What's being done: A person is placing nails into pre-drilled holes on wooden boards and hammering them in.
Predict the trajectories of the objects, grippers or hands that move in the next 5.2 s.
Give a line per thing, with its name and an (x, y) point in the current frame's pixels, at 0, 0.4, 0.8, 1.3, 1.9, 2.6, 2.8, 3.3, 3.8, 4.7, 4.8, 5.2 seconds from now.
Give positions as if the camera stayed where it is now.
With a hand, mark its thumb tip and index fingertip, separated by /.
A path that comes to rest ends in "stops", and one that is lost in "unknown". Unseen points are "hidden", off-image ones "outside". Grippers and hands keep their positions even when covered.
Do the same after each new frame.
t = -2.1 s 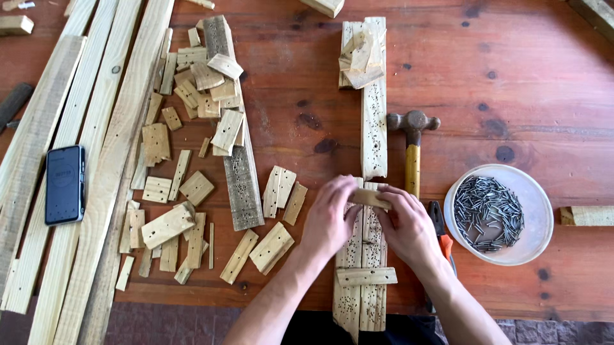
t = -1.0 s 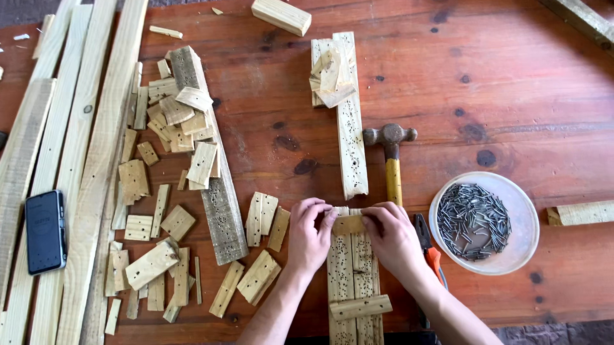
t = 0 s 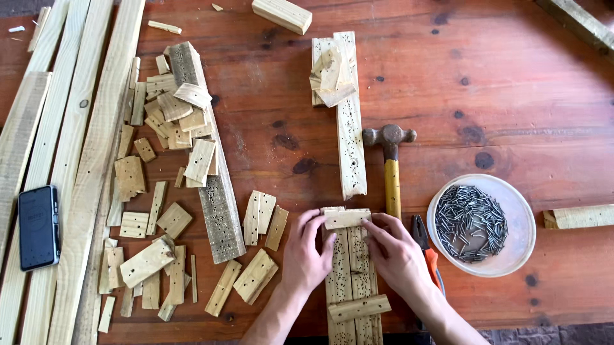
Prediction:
small wooden slat with drilled holes: (347, 218) (353, 217) (358, 216) (358, 217) (360, 218) (361, 218) (360, 218) (360, 218) (358, 215) (355, 213) stops
small steel nail: hidden hidden hidden hidden hidden hidden hidden (438, 212) (378, 215) (368, 215) (367, 215) (363, 210)
left hand: (333, 233)/(324, 219) (342, 237)/(335, 214) (378, 260)/(368, 228) (378, 253)/(369, 222) (376, 251)/(369, 222) (375, 252)/(371, 223) (375, 252)/(370, 223) (375, 251)/(370, 223) (377, 254)/(372, 220) (354, 237)/(360, 216) (360, 230)/(365, 216) (368, 224)/(366, 219)
right hand: (370, 237)/(361, 221) (366, 247)/(369, 220) (430, 255)/(435, 237) (415, 264)/(421, 246) (439, 227)/(434, 217) (430, 221)/(431, 225) (427, 224)/(421, 217) (439, 215)/(435, 212) (381, 216)/(380, 216) (372, 219)/(371, 215) (373, 221)/(372, 220) (384, 229)/(369, 213)

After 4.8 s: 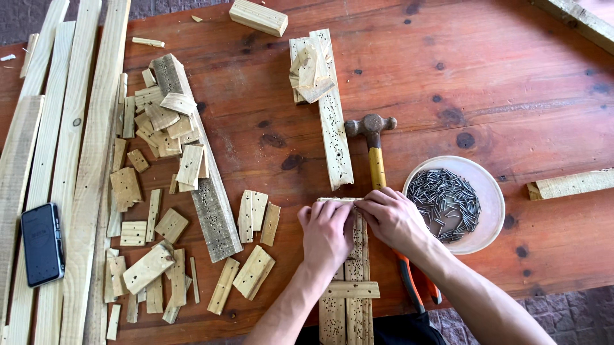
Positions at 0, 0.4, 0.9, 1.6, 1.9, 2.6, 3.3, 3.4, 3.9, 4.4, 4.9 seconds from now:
ball-peen hammer with yellow handle: (375, 150) (375, 150) (375, 150) (375, 151) (377, 150) (387, 216) (393, 218) (385, 219) (384, 225) (391, 224) (386, 187)
left hand: (348, 219)/(352, 206) (356, 213)/(354, 209) (357, 210)/(356, 208) (356, 212)/(351, 207) (357, 213)/(352, 210) (352, 209)/(349, 213) (353, 213)/(342, 195) (354, 211)/(343, 194) (354, 211)/(343, 194) (356, 212)/(343, 195) (355, 210)/(354, 206)
right hand: (360, 210)/(359, 209) (371, 216)/(356, 202) (387, 222)/(386, 207) (363, 176)/(386, 151) (368, 170)/(380, 159) (385, 240)/(391, 206) (385, 242)/(393, 205) (384, 243)/(391, 206) (383, 244)/(393, 212) (385, 243)/(399, 209) (379, 216)/(393, 181)

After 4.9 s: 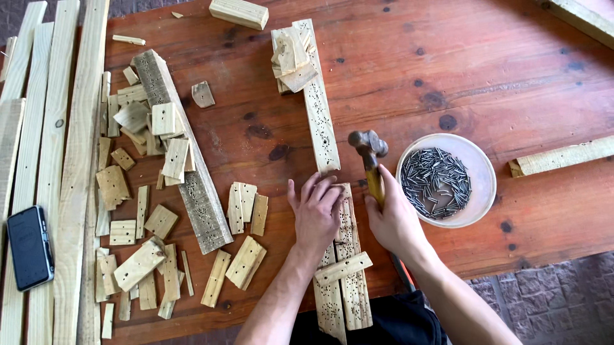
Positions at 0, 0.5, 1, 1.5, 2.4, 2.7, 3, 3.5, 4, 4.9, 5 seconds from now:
ball-peen hammer with yellow handle: (372, 171) (363, 159) stops
small steel nail: hidden hidden hidden hidden (421, 179) (410, 187) (382, 191) (414, 195) hidden hidden hidden
small steel nail: hidden hidden hidden hidden hidden hidden hidden hidden hidden (422, 169) (405, 174)
left hand: (343, 196)/(342, 192) (341, 200)/(343, 188) (344, 200)/(345, 191) (343, 198)/(348, 188) (344, 197)/(346, 186) (333, 199)/(325, 176) (323, 208)/(317, 187) (326, 206)/(319, 186) (326, 202)/(319, 181) stops
right hand: (366, 199)/(378, 165) (360, 187)/(370, 156) (357, 199)/(368, 167) (426, 189)/(423, 181) (424, 182)/(422, 183) (417, 190)/(413, 187) (388, 198)/(386, 192) (417, 203)/(415, 193) (414, 179)/(412, 177) (422, 173)/(420, 170) (410, 175)/(408, 172)

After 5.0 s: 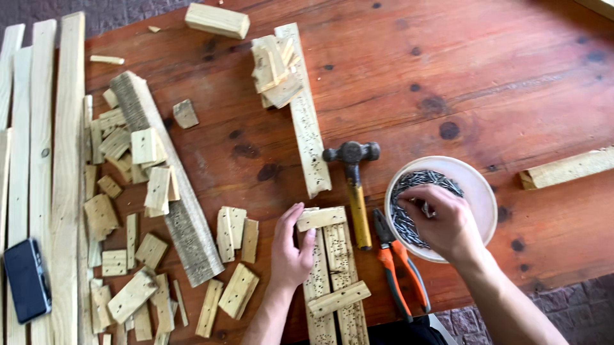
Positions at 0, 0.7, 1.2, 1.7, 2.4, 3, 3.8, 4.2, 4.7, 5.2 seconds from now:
ball-peen hammer with yellow handle: (354, 182) (354, 182) (354, 182) (354, 183) (346, 223) (333, 236) (332, 240) (334, 241) (349, 233) (361, 180)
small wooden slat with drilled holes: (321, 218) (317, 215) (314, 217) (323, 216) (323, 216) (311, 215) (309, 218) (310, 217) (320, 215) (321, 217)
small steel nail: (397, 199) (298, 225) (300, 223) (304, 220) (301, 219) hidden hidden hidden hidden hidden
left hand: (309, 230)/(301, 207) (309, 229)/(302, 215) (305, 226)/(304, 224) (307, 225)/(305, 225) (308, 225)/(304, 226) (310, 226)/(305, 224) (306, 231)/(300, 212) (307, 232)/(299, 210) (309, 233)/(302, 213) (303, 232)/(307, 220)
right hand: (403, 200)/(400, 197) (309, 224)/(304, 225) (314, 228)/(305, 227) (338, 185)/(359, 174) (338, 225)/(333, 196) (323, 251)/(323, 215) (324, 255)/(323, 217) (325, 256)/(324, 215) (339, 245)/(335, 214) (352, 191)/(359, 159)

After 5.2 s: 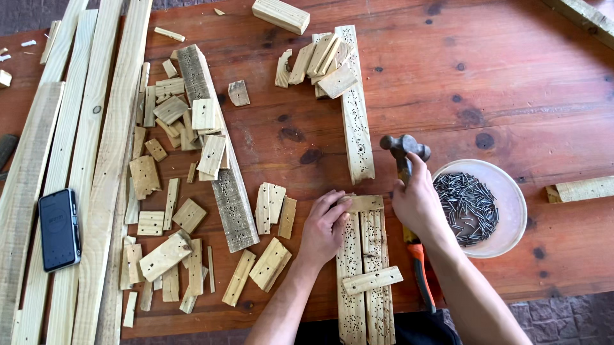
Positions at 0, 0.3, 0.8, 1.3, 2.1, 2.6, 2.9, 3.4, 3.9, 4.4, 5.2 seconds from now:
narrow wooden slat with drilled holes: (372, 280) (372, 280) (372, 280) (372, 281) (304, 265) (304, 273) stops
wide pale wooden block with holes: (271, 265) (271, 265) (271, 265) (271, 265) (271, 265) (276, 266) (327, 249) (365, 227) (370, 222) stops
left hand: (347, 213)/(352, 203) (348, 213)/(353, 203) (347, 213)/(353, 203) (367, 272)/(359, 248) (301, 285)/(281, 268) (276, 287)/(272, 266) (322, 273)/(314, 249) (371, 242)/(363, 214) (375, 236)/(370, 213) stops
right hand: (396, 182)/(406, 153) (392, 181)/(403, 155) (380, 218)/(371, 207) (383, 252)/(378, 243) (336, 286)/(333, 260) (350, 283)/(348, 265) (373, 282)/(370, 264) (397, 275)/(394, 265) (434, 250)/(437, 235) (465, 218)/(465, 210) (450, 229)/(449, 218)

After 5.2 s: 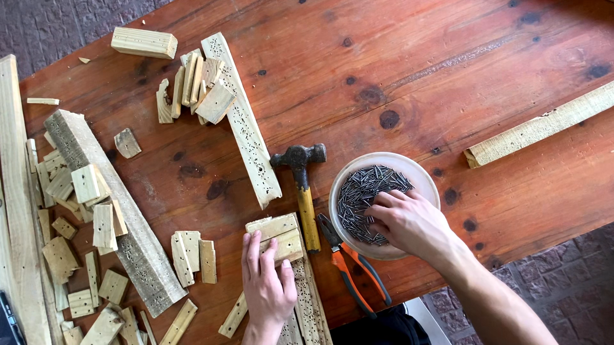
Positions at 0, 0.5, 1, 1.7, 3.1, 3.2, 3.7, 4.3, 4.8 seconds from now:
ball-peen hammer with yellow handle: (303, 187) (303, 187) (303, 187) (303, 187) (326, 243) (325, 249) (341, 255) (335, 265) (331, 250)
small steel nail: hidden hidden (337, 234) (282, 248) (283, 248) (283, 248) (283, 248) hidden hidden
left hand: (284, 262)/(274, 241) (284, 262)/(275, 240) (283, 262)/(276, 243) (281, 265)/(271, 245) (288, 285)/(284, 262) (306, 292)/(291, 260) stops
right hand: (369, 227)/(366, 216) (370, 224)/(367, 214) (347, 230)/(341, 230) (288, 250)/(297, 251) (312, 235)/(311, 237) (315, 247)/(323, 260) (328, 262)/(349, 273) (319, 275)/(324, 263) (318, 261)/(334, 269)

